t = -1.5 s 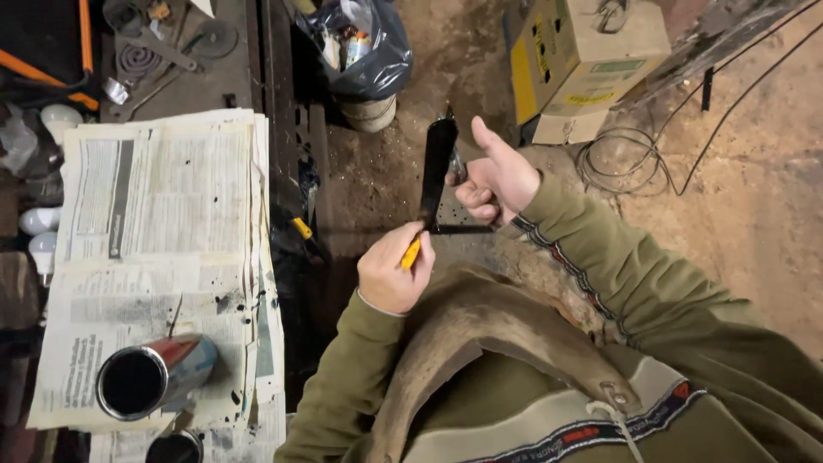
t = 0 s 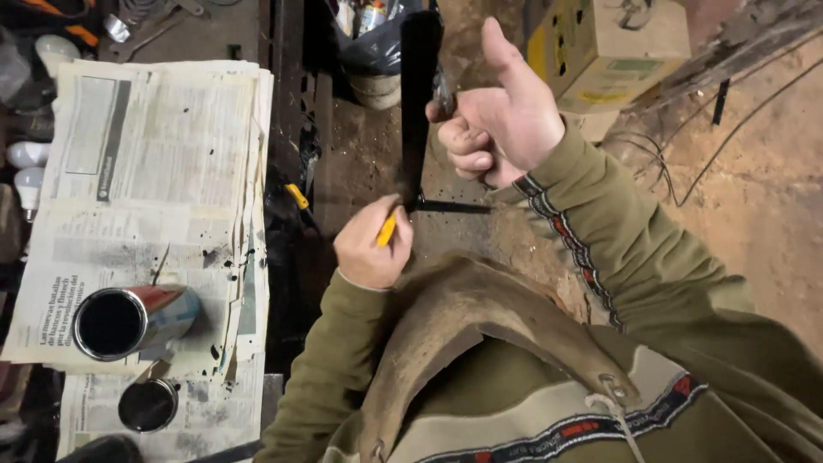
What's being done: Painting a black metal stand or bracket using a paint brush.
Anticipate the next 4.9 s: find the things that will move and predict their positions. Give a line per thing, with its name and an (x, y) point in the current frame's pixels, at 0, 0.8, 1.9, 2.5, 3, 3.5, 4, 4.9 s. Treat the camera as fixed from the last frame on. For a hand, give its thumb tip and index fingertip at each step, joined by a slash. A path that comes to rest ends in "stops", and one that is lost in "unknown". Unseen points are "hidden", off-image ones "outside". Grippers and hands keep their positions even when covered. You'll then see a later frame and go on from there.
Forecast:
yellow-handled paint brush: (392, 220) (381, 216) (398, 234) (397, 222) (393, 227) (402, 218) (390, 210) (372, 228)
black metal stand: (417, 122) (409, 125) (409, 124) (414, 142) (418, 138) (420, 138) (421, 137) (457, 168)
left hand: (400, 204)/(396, 193) (391, 213)/(386, 202) (400, 231)/(398, 219) (404, 214)/(399, 201) (400, 221)/(398, 210) (406, 213)/(404, 201) (402, 207)/(399, 194) (379, 224)/(378, 207)
right hand: (495, 27)/(435, 129) (491, 26)/(427, 130) (495, 28)/(428, 132) (484, 60)/(432, 151) (477, 64)/(435, 150) (479, 62)/(433, 149) (478, 68)/(436, 153) (520, 122)/(488, 175)

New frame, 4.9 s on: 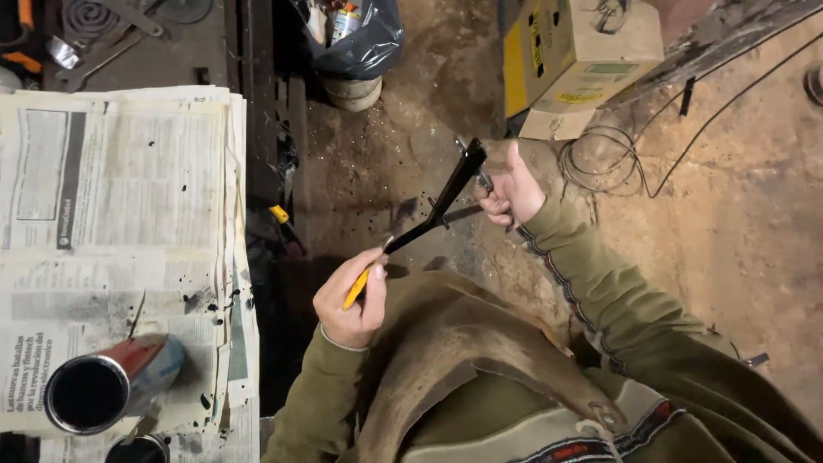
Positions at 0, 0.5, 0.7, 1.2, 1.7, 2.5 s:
yellow-handled paint brush: (368, 270) (426, 181) (429, 180) (395, 223) (425, 220) (530, 227)
black metal stand: (453, 190) (475, 176) (480, 176) (482, 163) (495, 162) (508, 187)
left hand: (375, 265)/(374, 248) (431, 178)/(434, 167) (428, 181)/(431, 168) (402, 230)/(392, 217) (429, 230)/(426, 216) (540, 233)/(539, 216)
right hand: (517, 143)/(485, 197) (522, 153)/(502, 197) (528, 145)/(511, 186) (553, 98)/(534, 152) (565, 104)/(546, 151) (552, 127)/(544, 166)

